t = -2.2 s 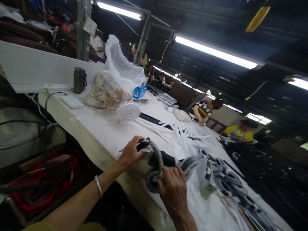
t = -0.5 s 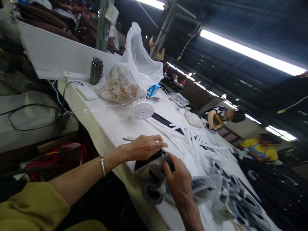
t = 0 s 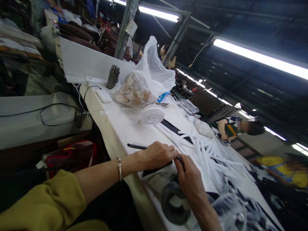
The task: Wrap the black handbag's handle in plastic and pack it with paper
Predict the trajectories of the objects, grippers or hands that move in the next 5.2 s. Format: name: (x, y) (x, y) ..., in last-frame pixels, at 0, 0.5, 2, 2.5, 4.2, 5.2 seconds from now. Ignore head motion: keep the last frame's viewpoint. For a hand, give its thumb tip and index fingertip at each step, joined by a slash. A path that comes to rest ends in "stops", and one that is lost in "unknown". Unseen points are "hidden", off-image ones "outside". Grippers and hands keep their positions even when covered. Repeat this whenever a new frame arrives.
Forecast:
black and cream handbag: (168, 181) (171, 181) (166, 180) (165, 181) (166, 187) (165, 182)
coiled plastic-wrapped bag strap: (175, 202) (176, 194) (169, 195) (169, 197) (167, 204) (169, 202)
left hand: (172, 156)/(172, 157) (164, 153)/(163, 154) (160, 160)/(161, 159) (162, 161)/(160, 160) (161, 168)/(163, 167) (158, 163)/(155, 162)
right hand: (178, 160)/(175, 157) (177, 161)/(172, 157) (170, 160)/(174, 172) (167, 159)/(172, 173) (167, 168)/(168, 172) (166, 164)/(168, 172)

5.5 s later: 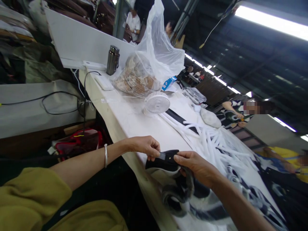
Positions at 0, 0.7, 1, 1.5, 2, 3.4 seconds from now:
black and cream handbag: (172, 176) (172, 176) (171, 176) (172, 176) (178, 181) (189, 187)
coiled plastic-wrapped bag strap: (176, 198) (175, 198) (175, 198) (175, 197) (175, 203) (226, 159)
left hand: (162, 158)/(157, 157) (165, 160)/(161, 158) (165, 160)/(163, 158) (166, 154)/(161, 156) (162, 153)/(166, 146) (177, 146)/(181, 142)
right hand: (173, 156)/(173, 165) (173, 157)/(173, 164) (172, 157)/(173, 165) (172, 154)/(173, 162) (198, 154)/(191, 158) (244, 152)/(235, 144)

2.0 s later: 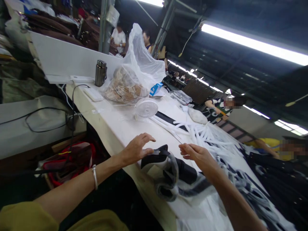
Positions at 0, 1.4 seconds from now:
black and cream handbag: (169, 172) (179, 175)
coiled plastic-wrapped bag strap: (167, 190) (201, 145)
left hand: (153, 150)/(157, 144) (166, 142)/(169, 139)
right hand: (181, 146)/(178, 151) (213, 138)/(208, 133)

